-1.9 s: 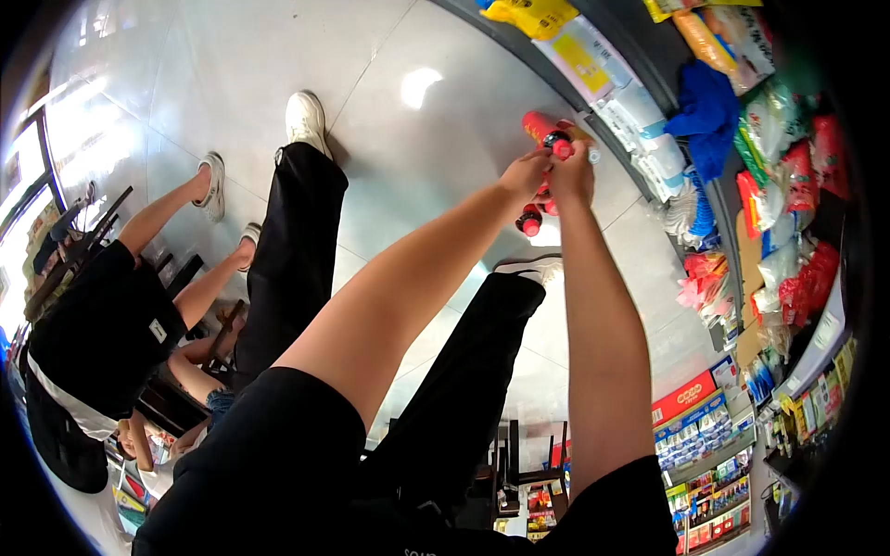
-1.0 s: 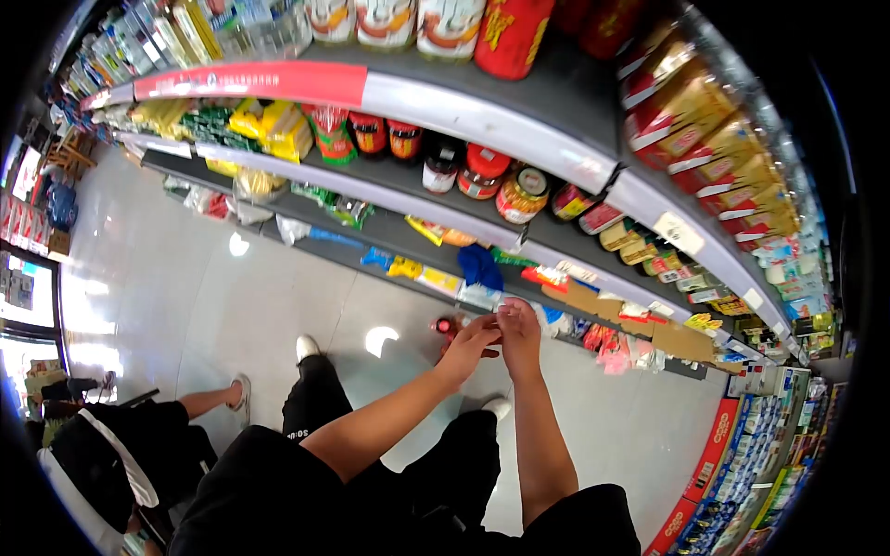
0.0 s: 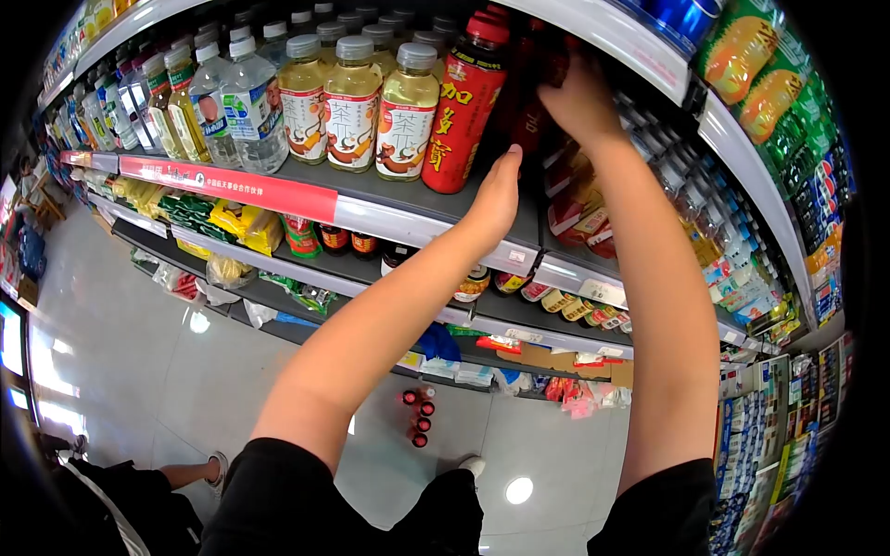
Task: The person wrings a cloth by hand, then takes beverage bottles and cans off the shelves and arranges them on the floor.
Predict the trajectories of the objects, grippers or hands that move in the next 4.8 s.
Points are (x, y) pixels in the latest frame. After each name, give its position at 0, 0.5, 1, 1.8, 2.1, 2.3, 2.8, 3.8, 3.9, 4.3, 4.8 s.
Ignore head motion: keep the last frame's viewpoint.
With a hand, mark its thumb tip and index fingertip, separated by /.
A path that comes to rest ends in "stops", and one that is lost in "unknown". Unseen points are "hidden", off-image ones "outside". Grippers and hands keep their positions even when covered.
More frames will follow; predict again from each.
red herbal tea bottle: (535, 104) (538, 102) (542, 115) (552, 298) (463, 420) (411, 444) (383, 429) (401, 410) (400, 410) (407, 413) (407, 413)
left hand: (516, 146)/(517, 149) (522, 130)/(525, 137) (518, 133)/(523, 145) (555, 327)/(527, 296) (459, 430)/(451, 426) (412, 442)/(409, 447) (382, 430)/(387, 431) (398, 418)/(400, 414) (399, 418)/(402, 414) (406, 434)/(412, 435) (415, 427)/(420, 428)
right hand: (547, 83)/(572, 43) (547, 58)/(565, 25) (553, 92)/(560, 65) (569, 405)/(592, 391) (485, 472)/(490, 454) (428, 472)/(431, 454) (385, 439)/(389, 429) (401, 414)/(407, 408) (401, 414)/(407, 408) (411, 438)/(413, 436) (410, 435)/(414, 427)

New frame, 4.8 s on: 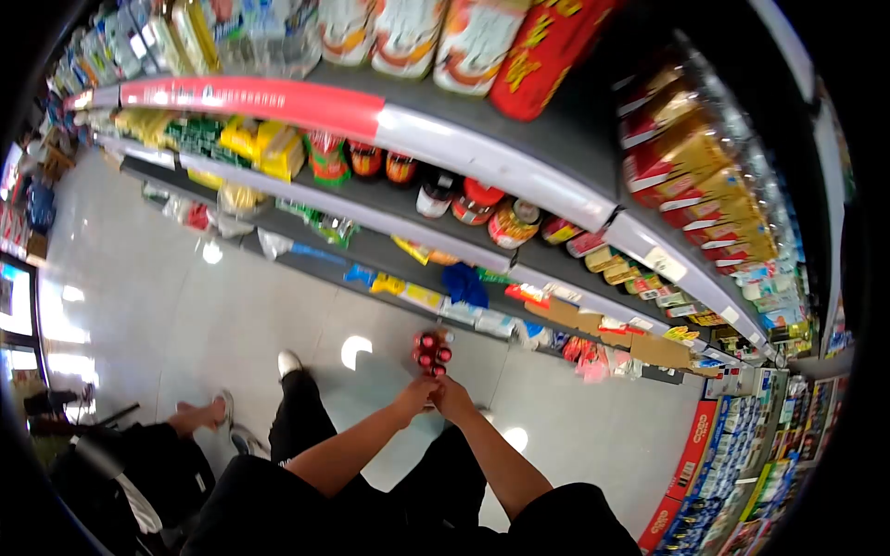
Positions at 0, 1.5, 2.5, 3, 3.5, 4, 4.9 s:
red herbal tea bottle: hidden hidden (624, 45) (703, 141) (493, 399) (407, 382) (414, 369)
left hand: (439, 383)/(442, 383) (633, 67)/(597, 20) (653, 63)/(608, 25) (705, 178)/(716, 108) (495, 421)/(503, 381) (402, 395)/(400, 389) (410, 373)/(415, 371)
right hand: (431, 389)/(434, 380) outside (660, 53)/(653, 17) (756, 190)/(776, 142) (507, 433)/(518, 410) (404, 392)/(418, 386) (414, 373)/(424, 374)

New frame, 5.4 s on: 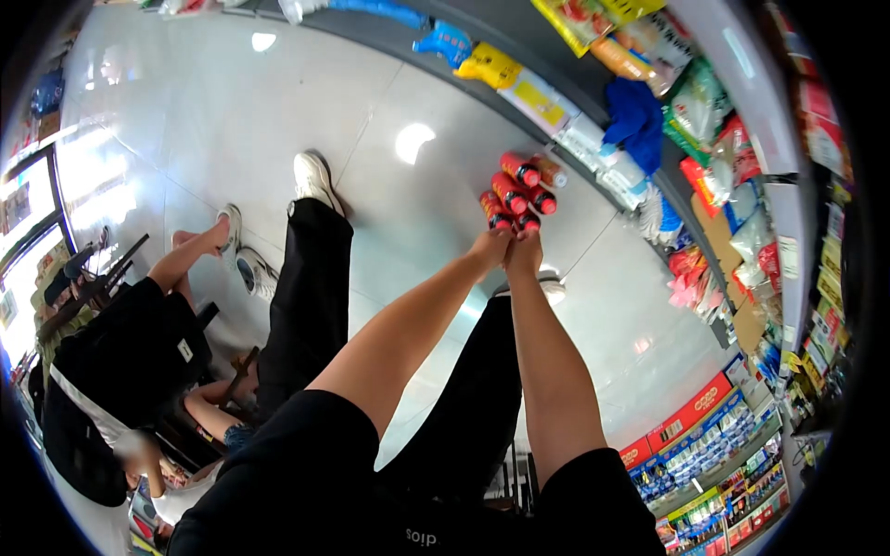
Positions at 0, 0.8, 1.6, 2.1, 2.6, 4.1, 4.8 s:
left hand: (510, 231)/(518, 238) (763, 447)/(791, 360) unknown
right hand: (514, 229)/(518, 233) (759, 338)/(768, 333) unknown

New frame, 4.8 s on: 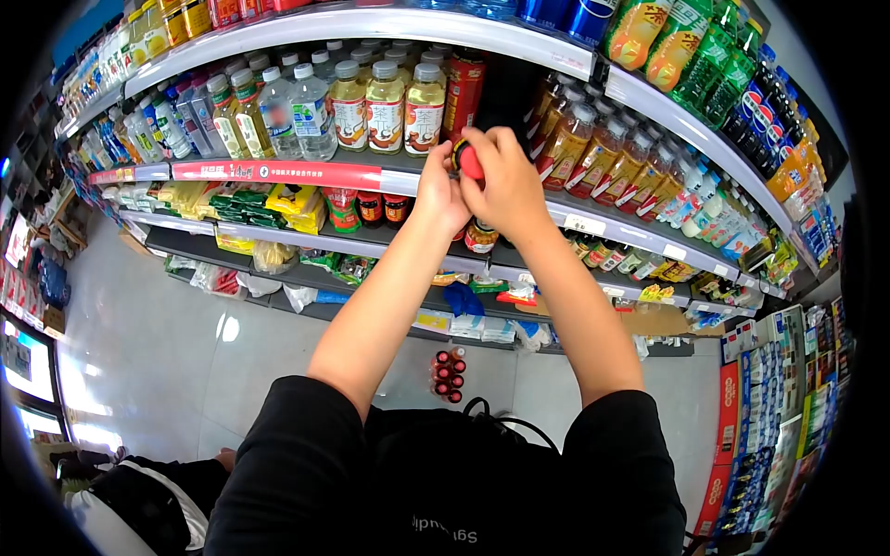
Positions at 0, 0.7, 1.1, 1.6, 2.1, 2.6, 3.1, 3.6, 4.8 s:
red Jiaduobao tea bottle: (466, 161) (470, 255) (429, 345) (411, 378) (415, 366) (422, 361) stops
left hand: (446, 142)/(473, 146) (447, 256)/(476, 256) (419, 337)/(434, 335) (402, 366)/(409, 368) (409, 367)/(412, 366) (416, 361)/(420, 359) (420, 366)/(426, 370) (411, 394)/(414, 394) (447, 185)/(456, 166)
right hand: (472, 175)/(472, 138) (475, 311)/(479, 282) (428, 364)/(428, 342) (412, 380)/(409, 365) (414, 369)/(418, 361) (419, 362)/(425, 355) (417, 371)/(419, 368) (418, 386)/(421, 380) (492, 219)/(488, 214)

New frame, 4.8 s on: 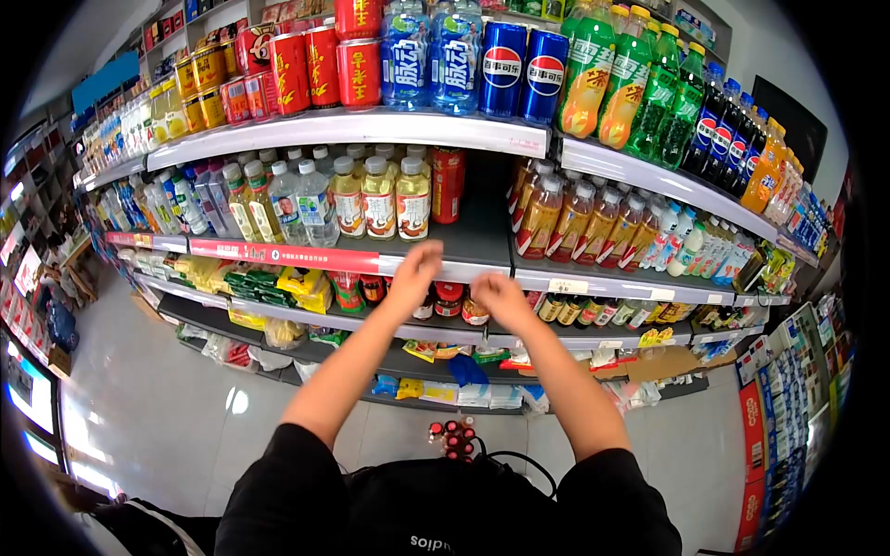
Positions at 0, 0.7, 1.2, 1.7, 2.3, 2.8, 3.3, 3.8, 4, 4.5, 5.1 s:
red herbal tea bottle: (446, 185) (444, 195) (447, 194) (465, 198) (464, 365) (441, 465) (432, 468) (428, 446) (431, 445) stops
left hand: (433, 265)/(440, 248) (461, 137)/(449, 126) (465, 127)/(454, 118) (472, 193)/(472, 183) (465, 371)/(461, 343) (442, 463)/(435, 458) (430, 466)/(430, 473) (422, 440)/(427, 443) (426, 440)/(430, 440) (428, 438)/(435, 439) (439, 454)/(445, 463)
right hand: (476, 292)/(472, 288) (440, 162)/(449, 137) (444, 145)/(448, 124) (459, 204)/(470, 184) (452, 369)/(457, 345) (437, 467)/(437, 452) (429, 468)/(439, 459) (421, 444)/(430, 448) (425, 443)/(433, 447) (432, 442)/(438, 444) (444, 460)/(449, 461)

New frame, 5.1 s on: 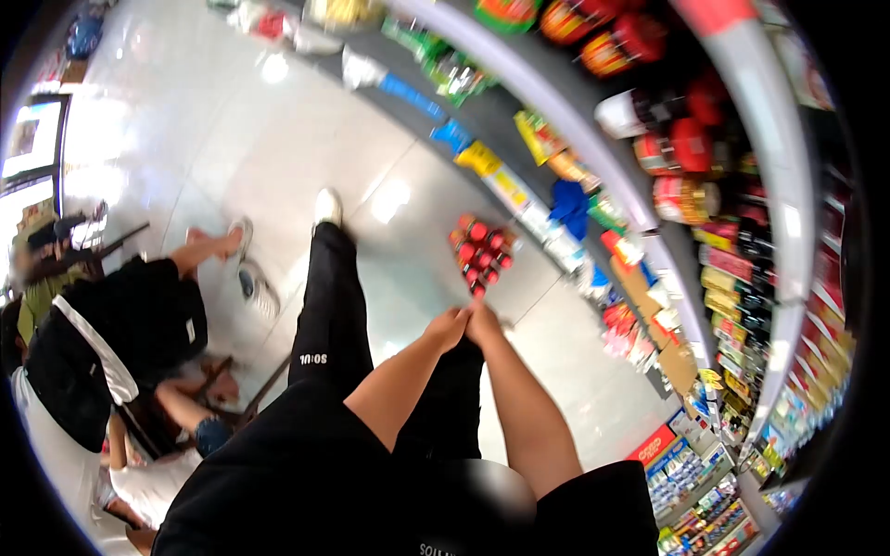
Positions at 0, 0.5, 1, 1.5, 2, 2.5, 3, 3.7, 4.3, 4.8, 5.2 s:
red herbal tea bottle: hidden hidden hidden hidden hidden hidden hidden hidden (725, 488) (512, 378) (459, 358)
left hand: (467, 309)/(463, 315) (517, 322)/(520, 312) (678, 336)/(666, 321) unknown
right hand: (465, 311)/(468, 311) (509, 324)/(515, 310) (650, 345)/(656, 334) unknown

